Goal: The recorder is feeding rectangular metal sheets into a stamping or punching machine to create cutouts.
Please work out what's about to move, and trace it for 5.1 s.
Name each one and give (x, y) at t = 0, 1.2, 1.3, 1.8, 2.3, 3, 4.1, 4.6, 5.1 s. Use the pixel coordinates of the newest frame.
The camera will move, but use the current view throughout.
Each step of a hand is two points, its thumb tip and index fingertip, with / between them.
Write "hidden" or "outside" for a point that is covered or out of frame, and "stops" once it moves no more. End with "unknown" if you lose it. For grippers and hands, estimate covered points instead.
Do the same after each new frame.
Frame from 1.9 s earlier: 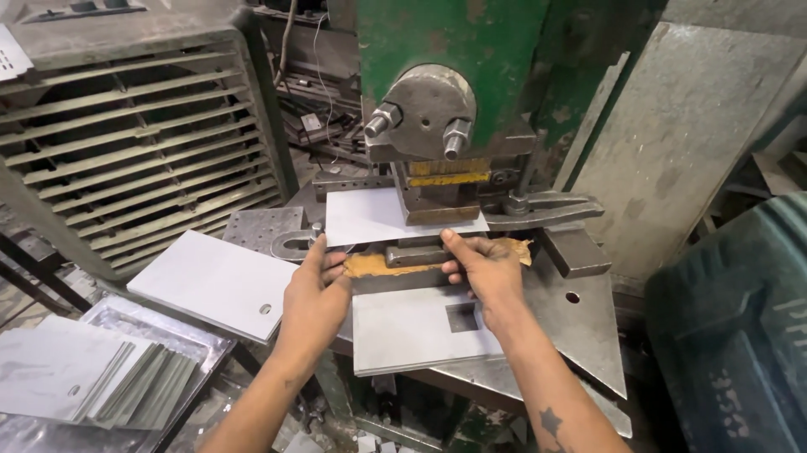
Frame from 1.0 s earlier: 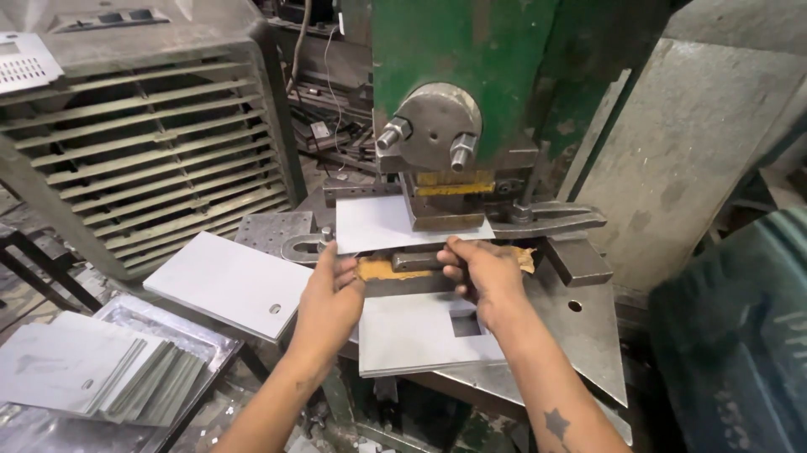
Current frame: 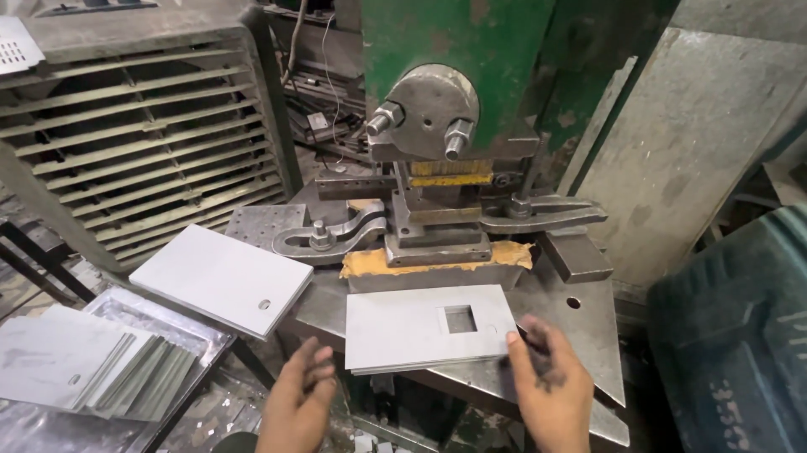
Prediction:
grey rectangular metal sheet: (222, 277) (222, 277) (218, 283) (216, 290) (204, 277) (216, 286) (397, 253) (392, 219) (396, 218)
left hand: (328, 378)/(314, 342) (175, 256)/(146, 239) (176, 266)/(131, 268) (172, 278)/(159, 281) (236, 279)/(242, 266) (158, 286)/(68, 333) (310, 264)/(323, 267) (332, 250)/(288, 237) (335, 248)/(287, 241)
right hand: (513, 337)/(524, 324) (466, 383)/(514, 322) (463, 384)/(512, 323) (456, 385)/(509, 320) (461, 382)/(511, 321) (461, 376)/(509, 319) (458, 283)/(451, 280) (445, 240)/(447, 255) (452, 240)/(453, 254)

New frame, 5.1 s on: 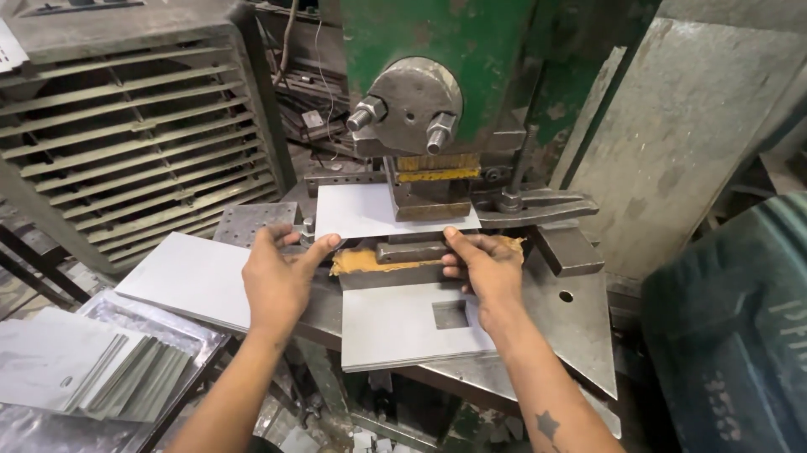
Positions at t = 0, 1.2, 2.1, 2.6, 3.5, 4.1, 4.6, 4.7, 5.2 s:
grey rectangular metal sheet: (395, 210) (399, 212) (396, 210) (436, 306) (422, 319) stops
left hand: (335, 240)/(287, 235) (337, 242)/(292, 241) (320, 242)/(318, 225) (292, 232)/(312, 244) (285, 319)/(263, 282) (315, 304)/(285, 269) (260, 342)/(273, 301) (258, 325)/(265, 293) (250, 323)/(259, 290)
right hand: (450, 231)/(452, 246) (453, 232)/(455, 249) (448, 224)/(441, 236) (473, 328)/(470, 333) (422, 358)/(410, 382) (413, 372)/(403, 395) (420, 382)/(409, 404) (420, 383)/(410, 405) (420, 387)/(410, 410)

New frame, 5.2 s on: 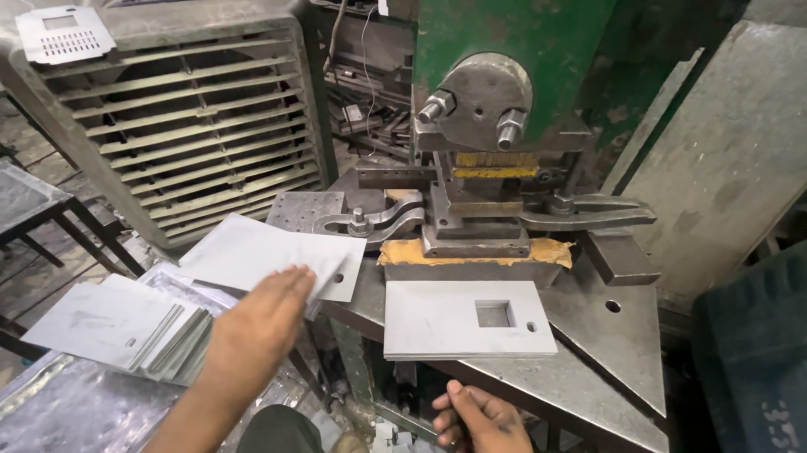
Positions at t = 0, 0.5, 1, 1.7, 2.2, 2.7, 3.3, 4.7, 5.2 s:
grey rectangular metal sheet: (265, 258) (264, 225) (275, 258) (270, 266) (258, 270) (265, 270) (232, 278) (442, 210) (443, 210)
left hand: (299, 304)/(309, 273) (291, 231)/(283, 222) (351, 348)/(315, 261) (335, 313)/(330, 276) (352, 333)/(331, 279) (238, 272)/(183, 250) (140, 287)/(149, 304) (365, 266)/(363, 224) (362, 265)/(365, 222)
right hand: (453, 384)/(442, 406) (442, 388)/(431, 411) (434, 403)/(422, 424) (434, 405)/(422, 425) (429, 408)/(418, 429) (435, 403)/(425, 423) (453, 404)/(442, 424) (491, 231)/(485, 250) (490, 230)/(484, 249)

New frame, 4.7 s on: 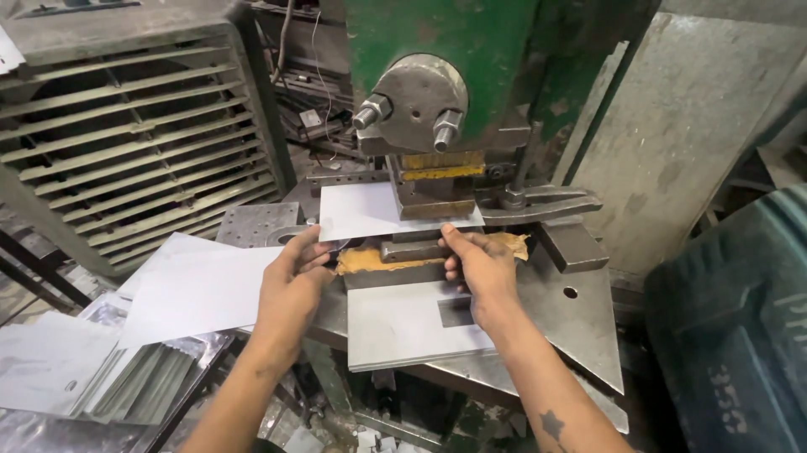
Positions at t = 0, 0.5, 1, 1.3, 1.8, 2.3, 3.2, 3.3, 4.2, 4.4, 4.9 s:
grey rectangular metal sheet: (397, 210) (399, 210) (400, 209) (400, 206) (398, 200) (410, 234) (433, 314) (432, 315) (417, 322) stops
grey rectangular metal sheet: (208, 293) (208, 293) (208, 293) (208, 293) (208, 293) (208, 293) (232, 284) (231, 284) (384, 222) (389, 212) (387, 214)
left hand: (324, 274)/(319, 231) (321, 273)/(321, 229) (324, 272)/(321, 229) (326, 270)/(321, 228) (330, 282)/(317, 221) (315, 274)/(306, 233) (158, 320)/(148, 342) (140, 321)/(140, 339) (316, 242)/(332, 245) (326, 246)/(318, 229) (320, 287)/(312, 227)
right hand: (449, 227)/(445, 246) (447, 227)/(444, 246) (450, 226)/(447, 247) (450, 226)/(446, 246) (452, 222)/(448, 244) (465, 249)/(460, 253) (490, 339)/(487, 361) (491, 341)/(486, 363) (442, 240)/(439, 243) (441, 226)/(438, 237) (444, 230)/(440, 245)

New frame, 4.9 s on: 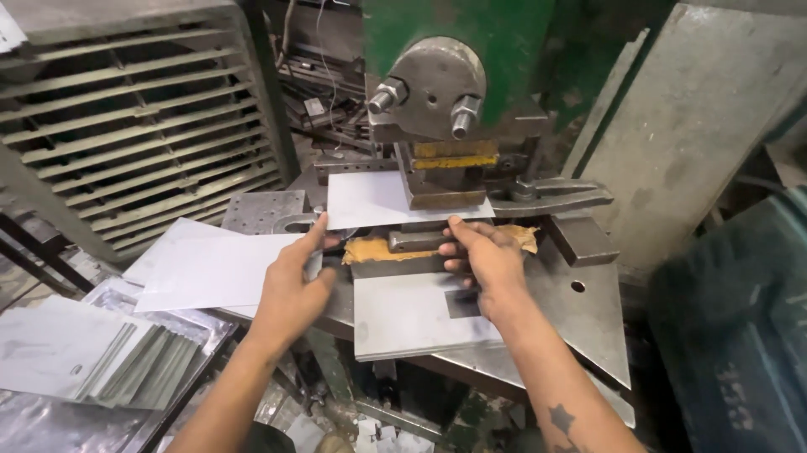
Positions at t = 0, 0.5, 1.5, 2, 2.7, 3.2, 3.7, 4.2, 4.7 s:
grey rectangular metal sheet: (406, 200) (409, 199) (410, 194) (411, 194) (442, 304) (430, 310) stops
grey rectangular metal sheet: (226, 273) (226, 273) (226, 273) (226, 273) (226, 273) (229, 256) (356, 242) (400, 233) (405, 214)
left hand: (328, 274)/(321, 213) (332, 277)/(324, 214) (333, 277)/(323, 210) (308, 261)/(313, 232) (284, 245)/(285, 219) (126, 278)/(131, 288) (244, 263)/(247, 264) (306, 267)/(317, 276) (315, 243)/(326, 244)
right hand: (455, 220)/(450, 235) (459, 220)/(454, 236) (460, 217)/(454, 235) (462, 213)/(457, 220) (494, 333)/(485, 346) (492, 329)/(482, 351) (439, 318)/(433, 319) (450, 263)/(447, 260) (467, 245)/(463, 249)

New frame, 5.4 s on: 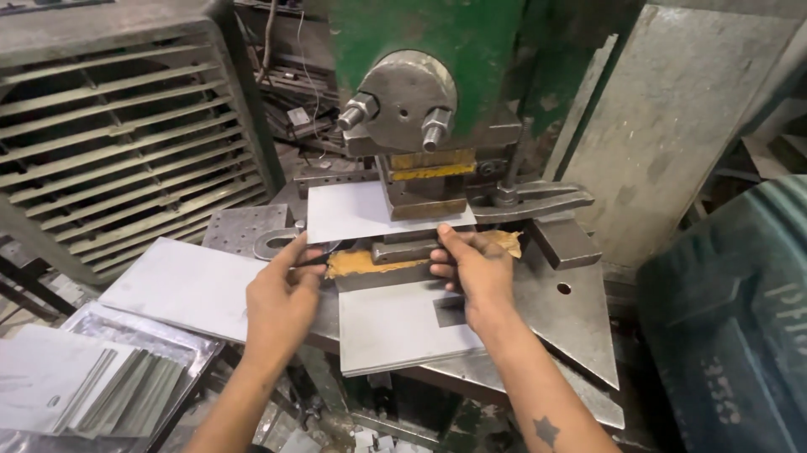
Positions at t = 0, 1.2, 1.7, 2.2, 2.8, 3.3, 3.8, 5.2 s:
grey rectangular metal sheet: (387, 210) (388, 209) (388, 208) (389, 214) (433, 307) (420, 321) (416, 336) (416, 336)
grey rectangular metal sheet: (193, 287) (193, 287) (193, 287) (193, 287) (193, 287) (191, 293) (186, 281) (358, 301)
left hand: (309, 271)/(302, 234) (310, 279)/(306, 227) (310, 279)/(305, 226) (304, 282)/(310, 242) (288, 270)/(288, 237) (283, 331)/(243, 274) (246, 292)/(234, 262) (307, 302)/(260, 274)
right hand: (442, 227)/(443, 243) (445, 228)/(447, 244) (445, 229)/(448, 244) (440, 226)/(440, 240) (470, 330)/(465, 336) (448, 341)/(442, 367) (363, 370)/(351, 382) (412, 323)/(414, 314)

